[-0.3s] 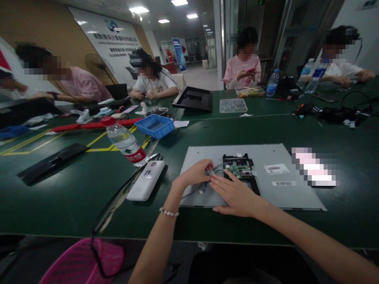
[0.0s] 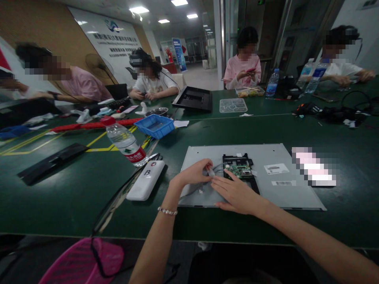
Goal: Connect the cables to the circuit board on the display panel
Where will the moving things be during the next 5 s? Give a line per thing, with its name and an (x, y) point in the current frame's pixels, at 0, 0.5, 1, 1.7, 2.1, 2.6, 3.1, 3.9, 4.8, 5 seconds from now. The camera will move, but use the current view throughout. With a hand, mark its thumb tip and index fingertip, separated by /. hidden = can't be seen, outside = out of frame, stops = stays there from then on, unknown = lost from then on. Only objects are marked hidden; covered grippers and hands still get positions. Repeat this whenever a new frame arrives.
long white tape strip: (211, 174) (213, 176) (213, 177) (212, 173) (213, 175) (202, 166) (202, 168) (201, 168) (200, 162) (200, 162)
small white tape piece: (239, 155) (239, 155) (239, 155) (239, 155) (239, 155) (239, 155) (241, 154) (253, 148) stops
small white tape piece: (254, 172) (254, 172) (254, 172) (255, 171) (255, 171) (264, 163) stops
left hand: (211, 179)/(214, 168) (210, 173)/(214, 169) (211, 170)/(214, 170) (215, 177)/(215, 166) (210, 165)/(214, 163) (198, 159)/(204, 157) (202, 159)/(205, 153) (205, 158)/(205, 152) (239, 160)/(237, 148) (239, 161)/(236, 150)
right hand: (216, 206)/(211, 187) (217, 205)/(212, 192) (217, 205)/(214, 194) (249, 164)/(243, 160) (258, 172)/(255, 169) (268, 163)/(268, 165) (242, 158)/(238, 156) (260, 150)/(255, 147) (254, 152)/(252, 152) (256, 153)/(253, 152)

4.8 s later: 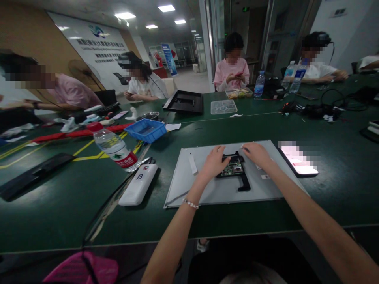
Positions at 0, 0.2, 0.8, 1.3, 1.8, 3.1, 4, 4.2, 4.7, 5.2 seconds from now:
small white tape piece: (243, 147) (243, 146) (243, 146) (243, 146) (223, 152) hidden (221, 153) stops
small white tape piece: (255, 160) (255, 160) (255, 160) hidden hidden (255, 160) (247, 168) stops
left hand: (229, 158)/(227, 147) (229, 159)/(227, 149) (226, 167)/(223, 151) (226, 167)/(222, 151) (226, 167)/(221, 150) (229, 166)/(232, 155) (238, 177)/(245, 166) (239, 178)/(248, 168) (239, 176)/(246, 171) (218, 155)/(219, 147)
right hand: (244, 150)/(243, 150) (246, 150)/(243, 151) (255, 160)/(253, 158) (246, 149)/(244, 150) (227, 152)/(225, 152) (256, 160)/(258, 154) (252, 167)/(249, 167) (248, 168)/(247, 167) (248, 169)/(246, 168) (249, 162)/(247, 164)

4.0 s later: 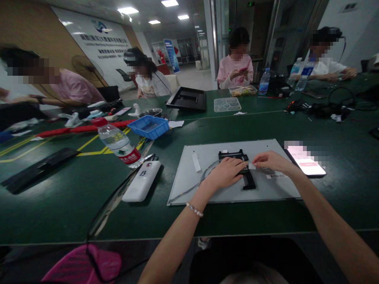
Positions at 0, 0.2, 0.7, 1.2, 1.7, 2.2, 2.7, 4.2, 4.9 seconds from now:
long white tape strip: (196, 162) (196, 162) (196, 162) (196, 162) (197, 163) (202, 164) (207, 171) (209, 177) (208, 176)
left hand: (243, 176)/(249, 165) (244, 177)/(252, 167) (244, 175)/(250, 170) (222, 153)/(223, 145) (194, 159)/(196, 155) (199, 160)/(199, 160) (201, 157)/(199, 160) (207, 174)/(203, 173) (206, 167)/(202, 170)
right hand: (256, 166)/(253, 166) (252, 167)/(251, 166) (252, 168)/(250, 167) (253, 161)/(251, 163) (252, 161)/(250, 163) (251, 160)/(249, 162) (246, 158)/(240, 155) (213, 200)/(210, 195) (214, 198)/(211, 196)

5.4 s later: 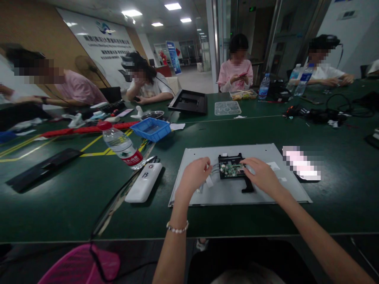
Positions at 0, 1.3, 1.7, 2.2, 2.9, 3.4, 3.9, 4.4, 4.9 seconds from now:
long white tape strip: (209, 180) (200, 165) (191, 163) (191, 165) (194, 163) stops
small white tape piece: (224, 155) (224, 155) (222, 155) (227, 146) stops
thin grey cable bundle: (213, 169) (205, 172) (200, 174) (199, 174) (199, 174) (200, 175) (200, 175) (200, 175) hidden
left hand: (210, 167)/(209, 168) (197, 180)/(201, 179) (191, 179)/(195, 179) (188, 180)/(192, 176) (187, 180)/(190, 175) (196, 181)/(186, 170) (199, 175)/(187, 162) (227, 167)/(226, 148) (223, 183)/(223, 152)
right hand: (247, 169)/(240, 164) (263, 164)/(261, 157) (226, 158)/(223, 155) (231, 148)/(226, 149) (232, 163)/(229, 154) (236, 160)/(234, 153) (242, 180)/(236, 156) stops

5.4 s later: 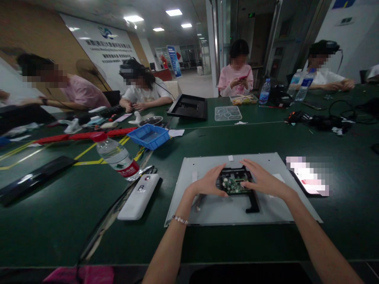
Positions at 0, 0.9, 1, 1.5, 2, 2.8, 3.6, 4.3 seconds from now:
small white tape piece: (230, 158) (233, 165) (229, 165) stops
right hand: (244, 183)/(241, 161) (237, 164)/(235, 165) (234, 166)/(232, 167) (231, 169)/(227, 171) (235, 166)/(233, 163) (271, 181)/(268, 175) stops

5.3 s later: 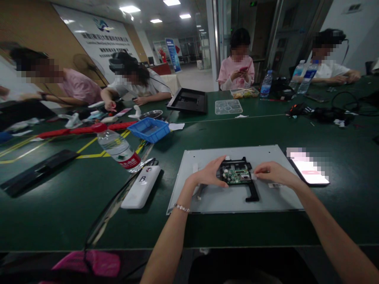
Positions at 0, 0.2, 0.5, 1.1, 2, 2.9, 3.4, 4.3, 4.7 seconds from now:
long white tape strip: (195, 167) (195, 167) (195, 167) (195, 167) (196, 173) (208, 185) (208, 185) (206, 183) (205, 184)
left hand: (226, 187)/(227, 155) (226, 187)/(226, 156) (226, 188)/(227, 156) (226, 187)/(226, 156) (195, 162)/(198, 159) (203, 173)/(203, 176) (204, 186)/(208, 181) (208, 190)/(206, 178) (206, 190)/(204, 177)
right hand: (258, 176)/(255, 176) (259, 175)/(256, 176) (256, 177)/(253, 177) (254, 177)/(252, 175) (260, 165)/(256, 166) (237, 186)/(228, 175) (213, 220)/(207, 198) (214, 219)/(209, 198) (239, 203)/(231, 195)

